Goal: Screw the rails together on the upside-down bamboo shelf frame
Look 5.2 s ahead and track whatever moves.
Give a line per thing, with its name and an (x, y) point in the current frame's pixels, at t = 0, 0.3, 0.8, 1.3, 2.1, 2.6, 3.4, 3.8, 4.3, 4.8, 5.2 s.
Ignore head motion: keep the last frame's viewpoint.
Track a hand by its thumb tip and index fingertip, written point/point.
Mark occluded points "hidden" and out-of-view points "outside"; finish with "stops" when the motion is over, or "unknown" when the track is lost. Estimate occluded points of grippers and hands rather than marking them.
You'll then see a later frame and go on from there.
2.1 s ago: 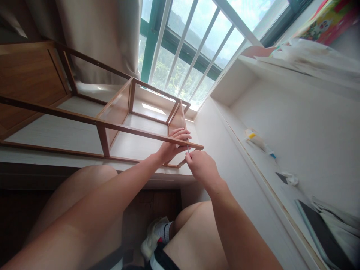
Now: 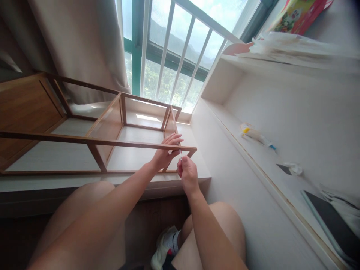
left hand: (180, 151)/(184, 142) (180, 151)/(183, 142) (180, 151)/(183, 142) (180, 151)/(183, 142) (180, 151)/(183, 142) (180, 150)/(183, 141) (179, 150)/(182, 142) (180, 150)/(183, 142) (180, 150)/(183, 142) (179, 151)/(183, 142) (178, 154)/(176, 139)
right hand: (185, 157)/(180, 168) (180, 160)/(181, 168) (186, 158)/(178, 167) (183, 159)/(178, 165) (179, 157)/(180, 171) (182, 157)/(181, 170) (182, 157)/(181, 166) (183, 156)/(179, 166) (183, 156)/(179, 165) (180, 159)/(180, 158) (182, 157)/(186, 163)

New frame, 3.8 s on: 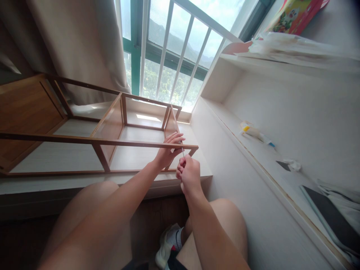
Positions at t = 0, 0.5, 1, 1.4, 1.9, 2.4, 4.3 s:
left hand: (182, 149)/(185, 141) (183, 149)/(185, 141) (182, 149)/(185, 141) (181, 152)/(178, 138) (174, 153)/(170, 153) (189, 158)/(182, 170) (185, 164)/(186, 175)
right hand: (186, 155)/(182, 164) (186, 155)/(183, 163) (183, 157)/(183, 157) (185, 155)/(189, 161) (191, 158)/(186, 168) (203, 144)/(194, 148) (204, 154)/(191, 163)

